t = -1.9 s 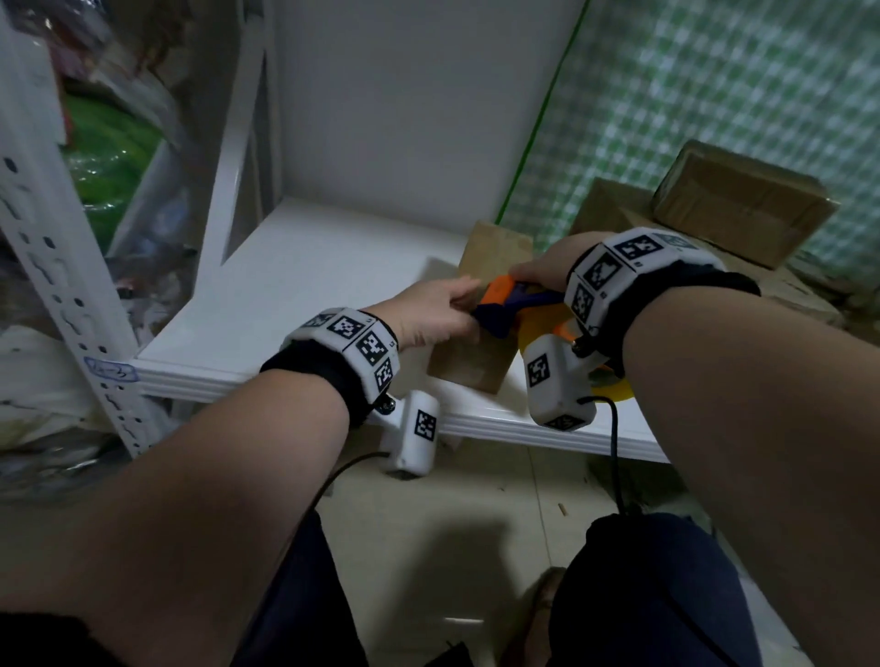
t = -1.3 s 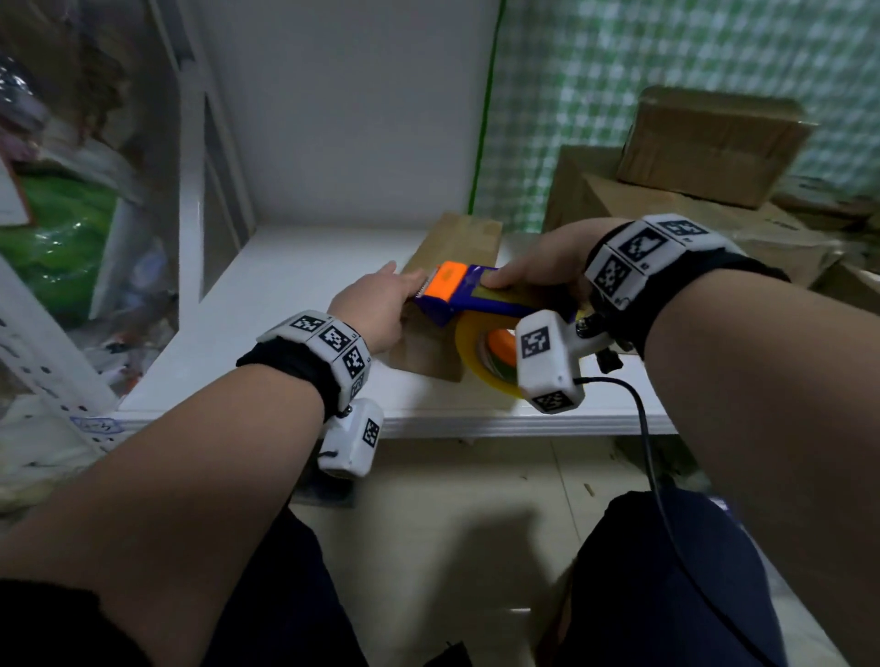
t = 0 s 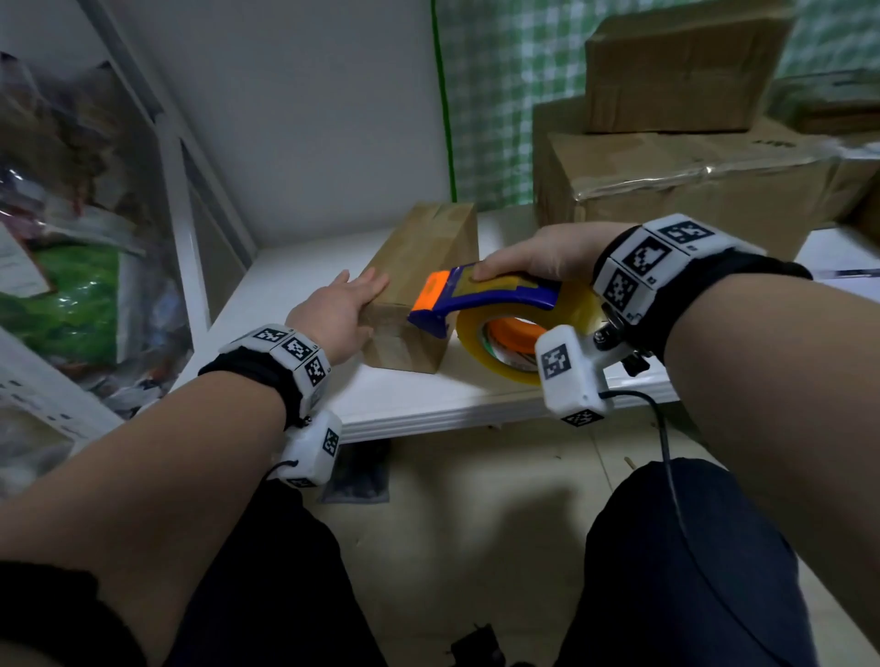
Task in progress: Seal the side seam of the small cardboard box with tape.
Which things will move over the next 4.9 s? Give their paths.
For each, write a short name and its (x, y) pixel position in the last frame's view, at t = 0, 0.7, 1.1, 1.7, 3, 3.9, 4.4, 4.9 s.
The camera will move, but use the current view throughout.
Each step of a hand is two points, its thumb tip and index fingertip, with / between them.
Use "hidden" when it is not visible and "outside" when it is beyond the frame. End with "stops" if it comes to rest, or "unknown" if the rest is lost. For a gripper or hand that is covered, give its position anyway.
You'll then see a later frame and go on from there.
blue and orange tape dispenser with yellow roll: (506, 319) (455, 336) (477, 348) (555, 362) (459, 350) (478, 327) (487, 317) (471, 339)
left hand: (368, 328)/(385, 268) (393, 285)/(369, 294) (410, 274)/(388, 277) (414, 282)/(392, 259) (417, 318)/(399, 258) (416, 328)/(399, 258) (407, 330)/(396, 259) (401, 333)/(388, 271)
right hand: (470, 276)/(500, 301) (438, 286)/(469, 314) (447, 300)/(474, 327) (502, 311)/(523, 340) (450, 301)/(466, 326) unknown

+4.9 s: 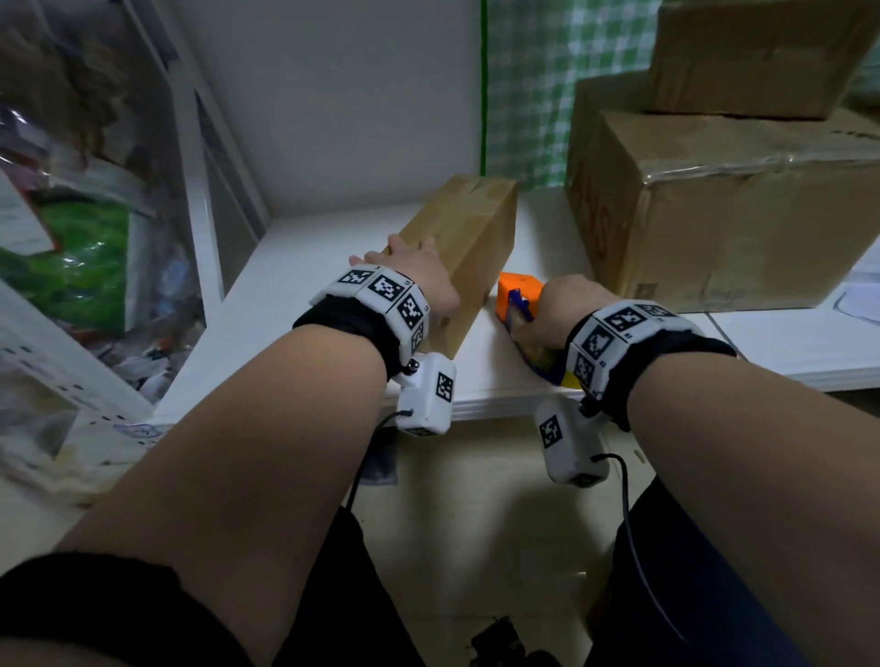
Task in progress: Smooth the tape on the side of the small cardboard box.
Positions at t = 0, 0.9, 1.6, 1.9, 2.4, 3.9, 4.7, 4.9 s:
small brown cardboard box: (458, 257) (425, 270) (425, 272) (424, 272) (426, 271) (432, 269) stops
blue and orange tape dispenser with yellow roll: (532, 327) hidden (517, 341) stops
left hand: (442, 316)/(427, 249) (386, 313)/(411, 264) (415, 331)/(427, 257) (425, 333)/(432, 257) (436, 327)/(433, 250) (415, 304)/(420, 266) (451, 291)/(430, 275) (450, 284)/(425, 280)
right hand: (513, 326)/(553, 329) (441, 328)/(436, 251) (442, 326)/(447, 252) (425, 299)/(448, 256) (427, 295)/(449, 255) (484, 276)/(436, 260) (463, 318)/(443, 269) (460, 321)/(443, 267)

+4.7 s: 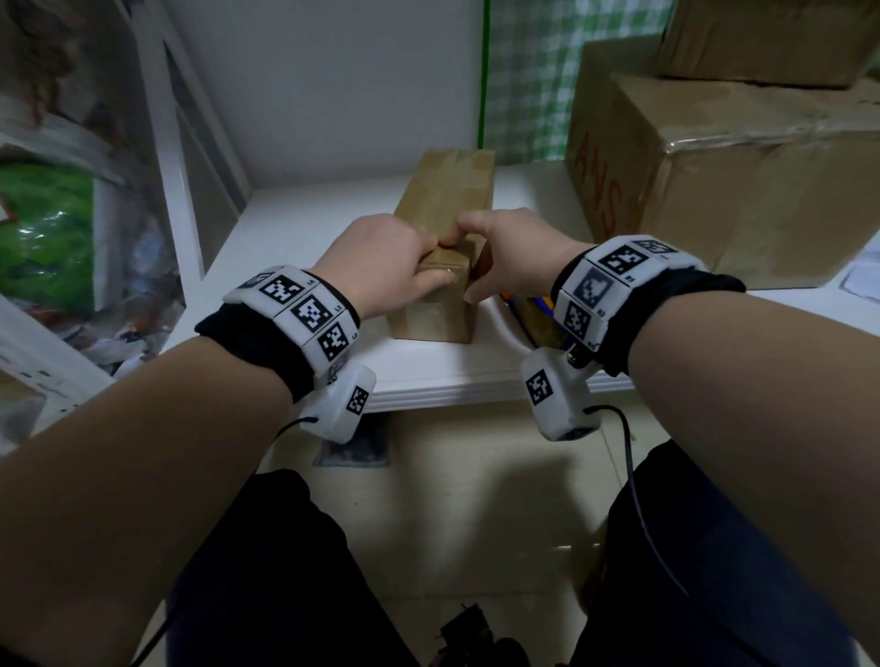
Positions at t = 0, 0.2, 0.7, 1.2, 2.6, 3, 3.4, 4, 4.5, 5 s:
left hand: (457, 267)/(433, 251) (456, 260)/(428, 255) (455, 269)/(412, 265) (420, 292)/(422, 265) (430, 252)/(427, 235) (425, 271)/(423, 236) (437, 289)/(426, 238) (469, 272)/(427, 245) (478, 283)/(429, 246) (469, 275)/(425, 241)
right hand: (469, 297)/(446, 244) (466, 300)/(447, 242) (449, 304)/(451, 248) (439, 282)/(448, 251) (452, 240)/(447, 225) (453, 238)/(445, 232) (456, 240)/(447, 231) (454, 241)/(445, 232) (465, 229)/(445, 230) (459, 230)/(445, 232)

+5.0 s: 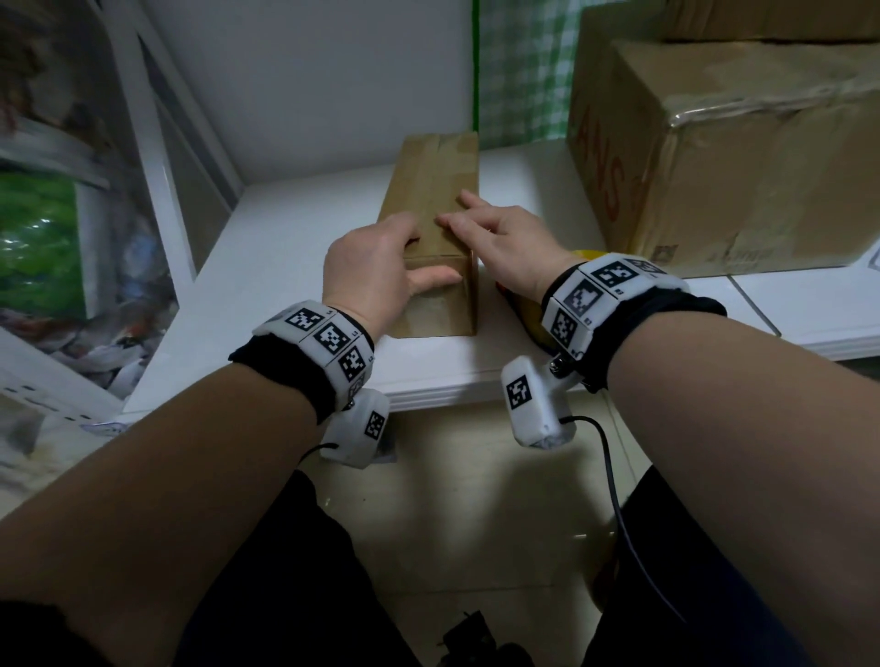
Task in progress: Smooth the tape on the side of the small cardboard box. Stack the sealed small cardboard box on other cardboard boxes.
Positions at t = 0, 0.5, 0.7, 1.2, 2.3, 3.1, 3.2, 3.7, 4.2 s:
small brown cardboard box: (433, 234) (435, 234) (436, 234) (433, 228) (784, 42) (796, 2) stops
blue and orange tape dispenser with yellow roll: (536, 307) (536, 307) (536, 307) (536, 307) (536, 307) (571, 314) (571, 313) (458, 234) (437, 202)
left hand: (460, 270)/(414, 234) (399, 287)/(412, 229) (390, 288)/(409, 228) (393, 185)/(411, 190) outside (562, 347)/(603, 310) (558, 349)/(588, 318) (438, 241)/(455, 223) (411, 188)/(419, 185)
right hand: (449, 221)/(435, 224) (438, 233)/(434, 222) (432, 278)/(435, 222) (418, 181)/(461, 203) outside/(800, 61) (739, 50)/(747, 15) (703, 74)/(684, 55) (528, 189)/(511, 180) (492, 195)/(483, 183)

